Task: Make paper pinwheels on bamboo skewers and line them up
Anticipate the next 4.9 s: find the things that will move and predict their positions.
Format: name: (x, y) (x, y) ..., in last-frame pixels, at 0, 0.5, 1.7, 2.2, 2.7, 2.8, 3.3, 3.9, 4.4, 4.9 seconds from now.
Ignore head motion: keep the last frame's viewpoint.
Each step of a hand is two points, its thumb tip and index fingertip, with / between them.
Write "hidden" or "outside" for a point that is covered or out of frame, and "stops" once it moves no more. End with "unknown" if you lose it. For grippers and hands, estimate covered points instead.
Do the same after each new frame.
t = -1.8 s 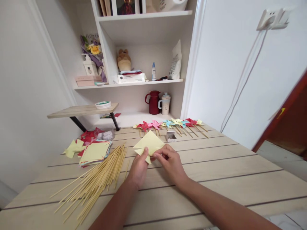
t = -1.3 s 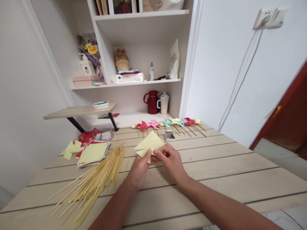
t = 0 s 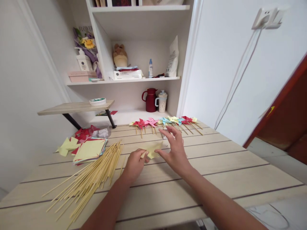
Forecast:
yellow paper pinwheel: (152, 149) (153, 151) (152, 145) (154, 148) (153, 148) (153, 149) (150, 147) (141, 145) (143, 142) (144, 144)
left hand: (150, 151)/(151, 161) (152, 153)/(153, 154) (150, 148)/(153, 152) (152, 148)/(154, 152) (152, 149)/(154, 149) (152, 149)/(153, 150) (150, 149)/(149, 149) (142, 146)/(143, 145) (145, 147)/(145, 147) (146, 148)/(147, 149)
right hand: (156, 148)/(159, 132) (156, 149)/(157, 150) (155, 147)/(153, 147) (154, 147)/(153, 149) (153, 148)/(152, 150) (153, 149)/(152, 150) (157, 145)/(155, 146) (149, 159)/(143, 158) (149, 152)/(149, 155) (150, 150)/(151, 154)

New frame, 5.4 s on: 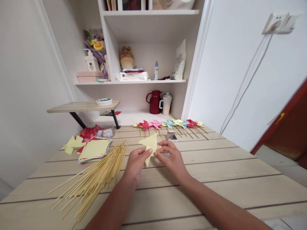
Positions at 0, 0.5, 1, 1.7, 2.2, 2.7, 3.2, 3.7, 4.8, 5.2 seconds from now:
yellow paper pinwheel: (150, 145) (153, 145) (156, 151) (166, 145) (161, 151) (159, 152) (158, 154) (154, 153) (151, 148) (152, 148)
left hand: (154, 150)/(153, 151) (150, 149)/(152, 151) (154, 151)/(156, 153) (140, 140)/(147, 138) (159, 152)/(159, 150) (159, 152)/(158, 152) (158, 153)/(157, 155) (153, 150)/(151, 151) (150, 148)/(150, 148) (152, 148)/(151, 148)
right hand: (156, 152)/(158, 156) (163, 147)/(167, 132) (161, 152)/(160, 149) (165, 146)/(163, 145) (160, 152)/(158, 150) (159, 154)/(157, 152) (158, 155)/(155, 154) (164, 144)/(161, 143) (156, 158)/(154, 159) (157, 153)/(157, 158)

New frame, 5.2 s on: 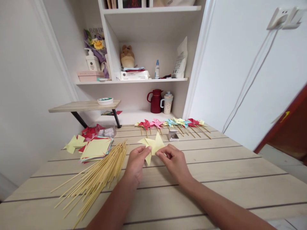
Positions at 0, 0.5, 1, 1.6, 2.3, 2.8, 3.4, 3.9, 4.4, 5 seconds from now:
yellow paper pinwheel: (153, 147) (154, 147) (155, 147) (155, 146) (161, 155) (164, 145) (161, 150) (161, 150) (160, 151) (148, 149)
left hand: (153, 147)/(153, 147) (154, 147)/(153, 148) (156, 148)/(154, 150) (152, 148)/(153, 148) (159, 152)/(162, 154) (148, 141)/(148, 137) (161, 151)/(162, 152) (161, 150)/(161, 148) (160, 150)/(158, 152) (148, 145)/(146, 147)
right hand: (158, 152)/(158, 157) (159, 152)/(162, 157) (159, 151)/(163, 157) (160, 150)/(160, 148) (162, 151)/(162, 154) (165, 145)/(164, 147) (162, 149)/(161, 150) (162, 149)/(160, 149) (160, 150)/(160, 152) (163, 148)/(162, 142)

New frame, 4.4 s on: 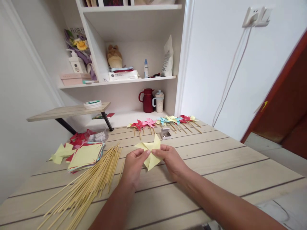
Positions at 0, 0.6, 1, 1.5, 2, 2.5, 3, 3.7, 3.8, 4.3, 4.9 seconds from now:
yellow paper pinwheel: (152, 151) (140, 151) (138, 150) (140, 148) (142, 147) (143, 147) (144, 147) (142, 147) (145, 146) (148, 148) (151, 149)
left hand: (152, 151)/(150, 153) (139, 147)/(138, 149) (138, 147)/(137, 150) (140, 148)/(140, 149) (143, 147)/(142, 148) (144, 147)/(143, 151) (145, 148)/(143, 151) (142, 147)/(141, 149) (144, 147)/(144, 150) (148, 149)/(148, 150) (151, 150)/(149, 151)
right hand: (151, 151)/(152, 153) (154, 149)/(153, 142) (149, 161)/(146, 159) (147, 157)/(145, 159) (147, 151)/(150, 156) (148, 150)/(152, 155) (148, 150)/(152, 155) (156, 141)/(156, 132) (152, 144)/(154, 134) (148, 153)/(147, 150) (151, 150)/(149, 149)

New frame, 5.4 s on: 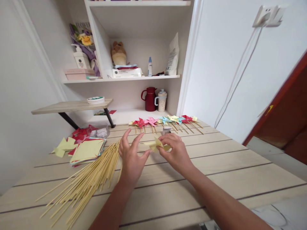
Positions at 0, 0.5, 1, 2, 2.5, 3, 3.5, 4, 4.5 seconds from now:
yellow paper pinwheel: (155, 145) (153, 149) (152, 149) (144, 144) (144, 142) (144, 143) (140, 143) (146, 144) (151, 146)
left hand: (147, 149)/(143, 135) (149, 151)/(151, 149) (148, 150)/(152, 151) (143, 145)/(141, 144) (145, 145)/(145, 143) (145, 146)/(145, 144) (140, 145)/(139, 143) (146, 146)/(146, 145) (152, 150)/(152, 147)
right hand: (159, 146)/(160, 149) (155, 151)/(154, 151) (154, 150)/(153, 151) (168, 135)/(169, 136) (143, 148)/(142, 144) (146, 146)/(145, 143) (168, 134)/(167, 137) (155, 148)/(154, 141) (154, 150)/(153, 149)

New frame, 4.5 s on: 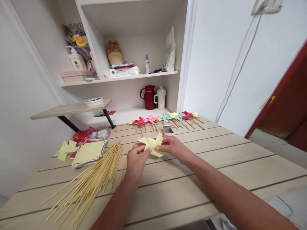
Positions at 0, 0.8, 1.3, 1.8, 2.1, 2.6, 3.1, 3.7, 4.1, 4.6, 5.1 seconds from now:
yellow paper pinwheel: (152, 144) (152, 145) (153, 143) (153, 144) (153, 146) (151, 146) (145, 147) (140, 143) stops
left hand: (153, 148)/(153, 146) (153, 148)/(152, 148) (156, 150)/(147, 140) (152, 148)/(148, 146) (152, 148)/(151, 149) (150, 148)/(150, 148) (145, 148)/(141, 148) (139, 143)/(135, 143) stops
right hand: (155, 149)/(154, 147) (156, 147)/(154, 147) (157, 144)/(154, 143) (156, 145)/(155, 145) (156, 147)/(154, 146) (154, 146)/(153, 147) (167, 132)/(168, 136) (171, 141)/(170, 140) (170, 142)/(168, 143) (163, 166)/(161, 166) (162, 162)/(161, 163)

